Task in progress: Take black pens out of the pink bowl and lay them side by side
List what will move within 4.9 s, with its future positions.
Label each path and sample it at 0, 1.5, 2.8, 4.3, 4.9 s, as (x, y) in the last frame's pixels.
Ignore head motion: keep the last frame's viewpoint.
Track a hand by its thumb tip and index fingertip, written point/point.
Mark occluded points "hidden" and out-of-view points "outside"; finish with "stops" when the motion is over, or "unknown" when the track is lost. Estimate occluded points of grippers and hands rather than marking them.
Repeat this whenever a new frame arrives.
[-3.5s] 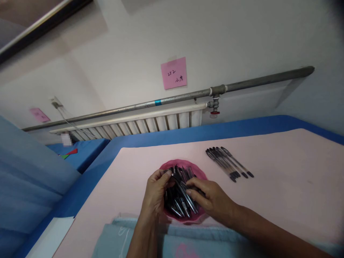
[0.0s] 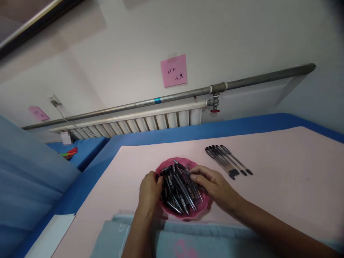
black pen with clear barrel: (189, 173) (186, 180) (191, 178) (185, 185) (188, 179)
left hand: (160, 176)/(158, 179) (173, 167)/(169, 172) (154, 170)/(155, 171) (160, 177)/(159, 181) (157, 180)/(159, 177)
right hand: (191, 175)/(189, 177) (188, 185)/(185, 184) (194, 183)/(187, 186) (191, 189)/(182, 186) (190, 179)/(185, 175)

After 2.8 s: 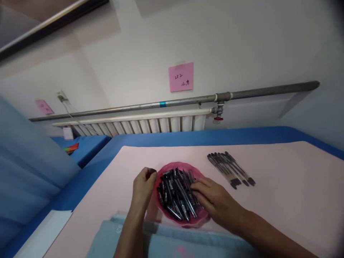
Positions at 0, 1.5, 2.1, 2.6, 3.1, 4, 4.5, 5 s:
black pen with clear barrel: (193, 183) (186, 190) (190, 184) (190, 184) (188, 183) (180, 184) stops
left hand: (156, 172)/(157, 173) (161, 180)/(160, 184) (158, 182)/(160, 179) (168, 183)/(165, 182) (169, 186)/(168, 187) (155, 165)/(152, 166) stops
right hand: (196, 189)/(189, 191) (192, 195)/(184, 191) (193, 185)/(188, 180) (192, 187)/(186, 181) (192, 189)/(185, 182) (192, 195)/(183, 189) stops

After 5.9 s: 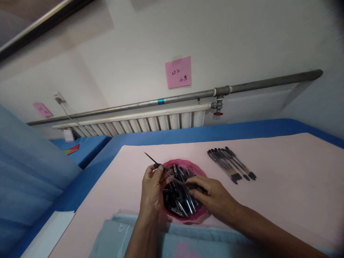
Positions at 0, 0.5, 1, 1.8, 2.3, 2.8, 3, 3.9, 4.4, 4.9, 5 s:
black pen with clear barrel: (179, 181) (179, 181) (180, 181) (182, 181) (186, 183) (201, 169) (201, 170) (191, 182) (186, 184) stops
left hand: (163, 164)/(159, 167) (163, 164)/(158, 166) (164, 164)/(159, 167) (171, 167)/(169, 170) (170, 169)/(170, 172) (170, 181)/(173, 178) (171, 185)/(178, 181) (170, 169)/(167, 168) (172, 168)/(169, 169) (176, 171)/(173, 173) (177, 172)/(175, 173)
right hand: (193, 190)/(184, 186) (193, 190)/(184, 186) (192, 189)/(184, 185) (193, 189)/(184, 185) (193, 189)/(184, 184) (199, 174)/(202, 175) (199, 173)/(202, 175) (194, 185)/(190, 185) (192, 192)/(185, 189) stops

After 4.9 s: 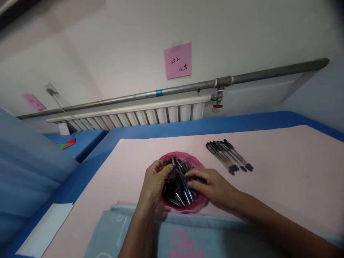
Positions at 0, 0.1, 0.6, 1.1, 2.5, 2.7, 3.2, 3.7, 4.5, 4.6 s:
black pen with clear barrel: (184, 178) (184, 177) (190, 175) (195, 162) (194, 163) (194, 163) (193, 164) (193, 164) (199, 160) (198, 160)
left hand: (174, 163)/(171, 165) (175, 163)/(172, 165) (182, 168)/(182, 168) (188, 189)/(184, 179) (174, 174)/(175, 173) (167, 167)/(169, 168) (180, 174)/(185, 167) (185, 180)/(185, 173) (179, 176)/(184, 174) (187, 185)/(192, 183)
right hand: (190, 182)/(183, 182) (189, 181)/(183, 181) (191, 177)/(187, 175) (195, 164)/(193, 161) (194, 166)/(191, 162) (194, 165)/(191, 162) (194, 166)/(190, 163) (193, 166)/(190, 164) (196, 162)/(196, 161) (196, 162)/(196, 161)

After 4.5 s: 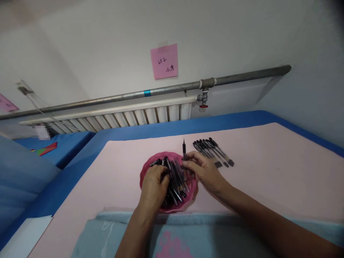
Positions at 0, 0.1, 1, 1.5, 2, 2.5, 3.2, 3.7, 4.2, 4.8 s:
left hand: (167, 176)/(172, 173) (175, 184)/(179, 182) (179, 178)/(175, 176) (180, 178)/(177, 176) (179, 177)/(176, 176) (179, 177)/(175, 177) (178, 178)/(175, 177) (178, 179)/(178, 178) (176, 177)/(175, 179) (176, 176)/(178, 176)
right hand: (182, 161)/(183, 160) (182, 161)/(183, 160) (189, 157)/(190, 158) (188, 159)/(188, 159) (184, 159)/(184, 157) (183, 159)/(185, 161) (182, 161)/(184, 164) (181, 161)/(186, 166) (182, 162)/(182, 165) (182, 161)/(186, 164)

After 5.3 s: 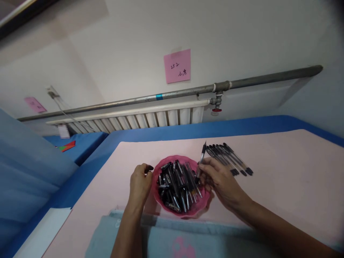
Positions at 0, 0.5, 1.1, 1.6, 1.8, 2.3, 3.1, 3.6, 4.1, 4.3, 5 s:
black pen with clear barrel: (201, 162) (200, 162) (197, 163) (196, 163) (196, 164) (196, 165) (195, 166) (188, 173) (187, 174) (187, 175) (179, 181)
left hand: (148, 171)/(153, 168) (162, 193)/(165, 188) (163, 175)/(165, 178) (158, 185)/(161, 179) (159, 186)/(161, 179) (160, 189)/(164, 181) (157, 174)/(159, 175) (169, 164)/(167, 171) (187, 177)/(190, 183) (191, 183)/(194, 186) (166, 161)/(169, 162)
right hand: (198, 164)/(200, 168) (197, 166)/(198, 168) (195, 167)/(198, 169) (195, 168)/(196, 170) (194, 169)/(196, 171) (194, 171)/(195, 172) (193, 172)/(194, 172) (189, 186)/(188, 185) (190, 184)/(188, 183) (191, 183)/(188, 181) (187, 192)/(182, 192)

